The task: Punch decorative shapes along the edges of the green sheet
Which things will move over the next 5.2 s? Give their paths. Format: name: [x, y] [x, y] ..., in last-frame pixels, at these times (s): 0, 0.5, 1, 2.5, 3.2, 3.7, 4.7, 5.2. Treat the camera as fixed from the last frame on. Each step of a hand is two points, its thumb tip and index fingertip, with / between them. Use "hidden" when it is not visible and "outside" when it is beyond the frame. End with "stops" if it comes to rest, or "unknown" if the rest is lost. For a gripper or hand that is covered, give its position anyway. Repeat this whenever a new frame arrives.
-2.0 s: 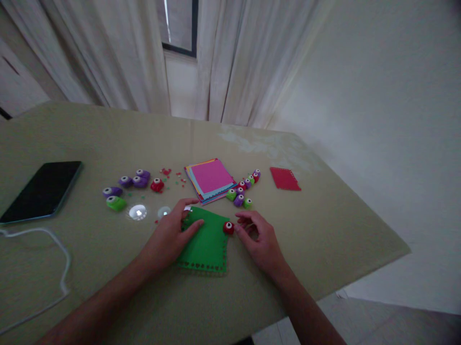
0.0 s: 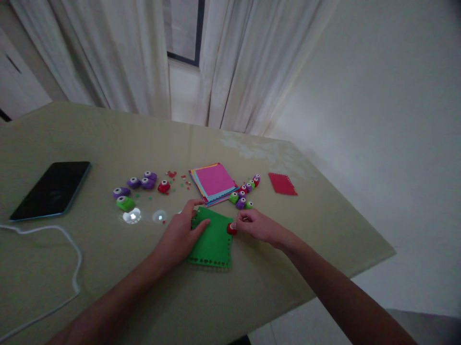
green paper sheet: [212, 238] [211, 238] [211, 238] [205, 223] [207, 223] [215, 226] [201, 214] [203, 213]
red craft punch: [232, 229] [232, 229] [231, 228] [231, 209] [238, 198] hidden hidden hidden
left hand: [207, 217]/[205, 202] [207, 217]/[204, 202] [208, 218]/[205, 203] [200, 205]/[190, 205] [200, 206]/[191, 213] [204, 211]/[196, 221] [187, 197]/[182, 205] [186, 196]/[182, 203]
right hand: [229, 225]/[241, 228] [228, 227]/[244, 237] [231, 227]/[249, 229] [228, 213]/[228, 207] [233, 197]/[231, 194] [234, 200]/[232, 210] [223, 216]/[225, 205] [226, 212]/[226, 205]

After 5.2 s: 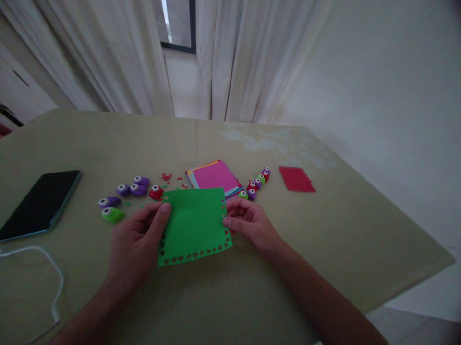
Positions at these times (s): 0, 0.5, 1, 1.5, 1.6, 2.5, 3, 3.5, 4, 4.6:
green paper sheet: [195, 225] [199, 225] [209, 197] [209, 197] [208, 198] [212, 205] [205, 204] [201, 199] stops
left hand: [173, 207]/[172, 213] [176, 207]/[167, 190] [186, 210]/[184, 208] [185, 211]/[183, 219] [186, 212]/[184, 221] [198, 221]/[195, 237] [192, 215]/[187, 229] [185, 211]/[180, 220] [198, 222]/[190, 237] [189, 220]/[176, 233]
right hand: [222, 224]/[225, 212] [226, 216]/[227, 205] [228, 214]/[232, 200] [225, 220]/[226, 205] [224, 221]/[225, 206] [231, 206]/[230, 208] [229, 206]/[229, 212] [231, 204]/[229, 205] [229, 207]/[231, 208] [234, 212]/[238, 209]

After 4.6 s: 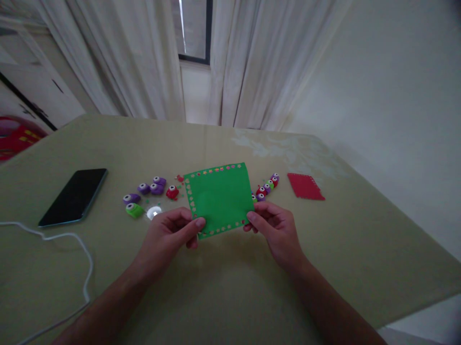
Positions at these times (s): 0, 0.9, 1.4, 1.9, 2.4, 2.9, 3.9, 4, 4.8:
green paper sheet: [219, 199] [218, 206] [214, 203] [215, 214] [212, 210] [204, 194] [206, 194] [206, 195] [208, 198]
red craft punch: [172, 193] [172, 193] [172, 193] [170, 193] [191, 160] [240, 213] [236, 218] [236, 218] [240, 213]
left hand: [205, 219]/[192, 230] [195, 222]/[202, 232] [206, 212]/[204, 213] [206, 217]/[204, 220] [203, 212]/[199, 216] [202, 209]/[196, 203] [202, 209]/[197, 210] [202, 209]/[198, 210] [205, 214]/[200, 213]
right hand: [247, 213]/[249, 211] [247, 231]/[248, 224] [238, 220]/[239, 209] [158, 185]/[169, 180] [181, 167]/[179, 158] [236, 221]/[236, 210] [235, 223]/[236, 218] [234, 221]/[237, 217] [236, 217]/[242, 212]

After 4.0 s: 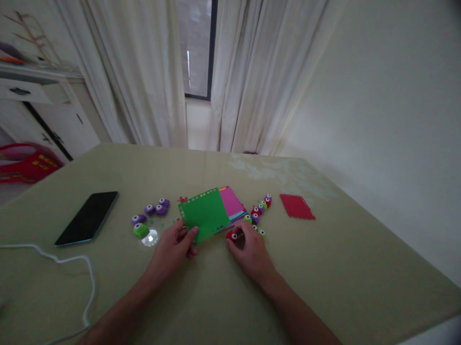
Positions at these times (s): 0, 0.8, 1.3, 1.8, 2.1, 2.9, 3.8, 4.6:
green paper sheet: [205, 215] [207, 217] [209, 218] [207, 220] [208, 221] [210, 235] stops
left hand: [202, 228]/[198, 229] [204, 232]/[200, 232] [207, 233]/[201, 234] [210, 240]/[203, 246] [210, 240]/[204, 246] [209, 250]/[202, 259] [208, 253]/[199, 262] [208, 251]/[199, 260]
right hand: [231, 240]/[233, 236] [232, 235]/[237, 231] [232, 234]/[238, 232] [234, 232]/[238, 228] [233, 233]/[236, 230] [228, 243]/[230, 240] [232, 238]/[230, 240] [230, 238]/[235, 240]

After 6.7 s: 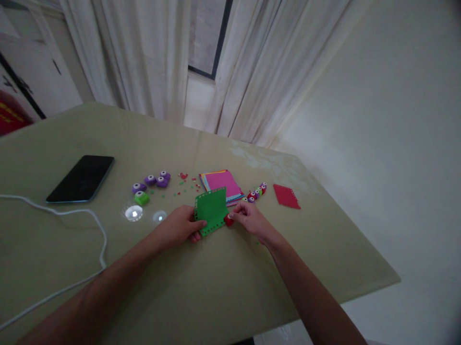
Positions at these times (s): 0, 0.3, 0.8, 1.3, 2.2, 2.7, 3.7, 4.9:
green paper sheet: [212, 211] [212, 212] [211, 212] [212, 212] [211, 212] [211, 212] [213, 202] [219, 198]
red craft punch: [228, 219] [228, 220] [228, 220] [229, 220] [229, 220] [229, 220] [244, 207] [243, 208]
lime green craft punch: [141, 198] [141, 198] [141, 198] [141, 198] [141, 198] [141, 198] [141, 198] [155, 187]
left hand: [210, 225]/[201, 230] [211, 226]/[201, 230] [209, 225]/[200, 230] [209, 226]/[200, 230] [208, 225]/[199, 231] [208, 224]/[200, 230] [214, 220]/[201, 237] [211, 198]/[208, 193]
right hand: [229, 214]/[235, 216] [228, 215]/[235, 215] [229, 214]/[235, 215] [229, 214]/[235, 215] [230, 217]/[234, 214] [228, 216]/[235, 216] [237, 209]/[236, 209] [153, 194]/[162, 186]

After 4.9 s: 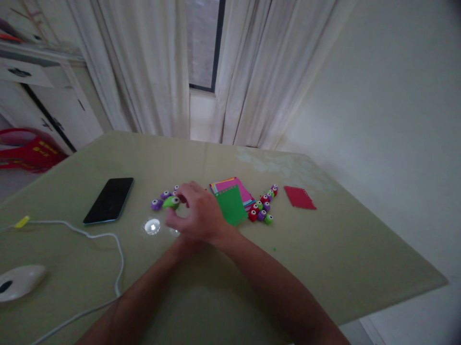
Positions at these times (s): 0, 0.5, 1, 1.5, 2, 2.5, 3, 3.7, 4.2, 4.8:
green paper sheet: [230, 206] [222, 199] [219, 200] [219, 197] [220, 200] [222, 200] [223, 201] [222, 200] [221, 209] [220, 213]
lime green craft punch: [171, 202] [254, 204] [259, 199] [255, 203] [254, 204] [253, 206] [253, 207] [247, 215] [238, 224] [234, 230]
left hand: [223, 208]/[219, 203] [225, 216]/[219, 224] [222, 216]/[216, 229] [217, 214]/[210, 222] [213, 209]/[209, 221] [214, 210]/[209, 221] [215, 210]/[211, 219] [212, 208]/[206, 221] [213, 213]/[206, 223] [213, 218]/[205, 225]
right hand: [170, 209]/[177, 201] [250, 209]/[257, 207] [257, 203]/[262, 198] [253, 210]/[257, 202] [253, 212]/[257, 202] [250, 214]/[256, 204] [250, 214]/[255, 205] [246, 223]/[247, 211] [239, 232]/[239, 222] [236, 236]/[234, 228]

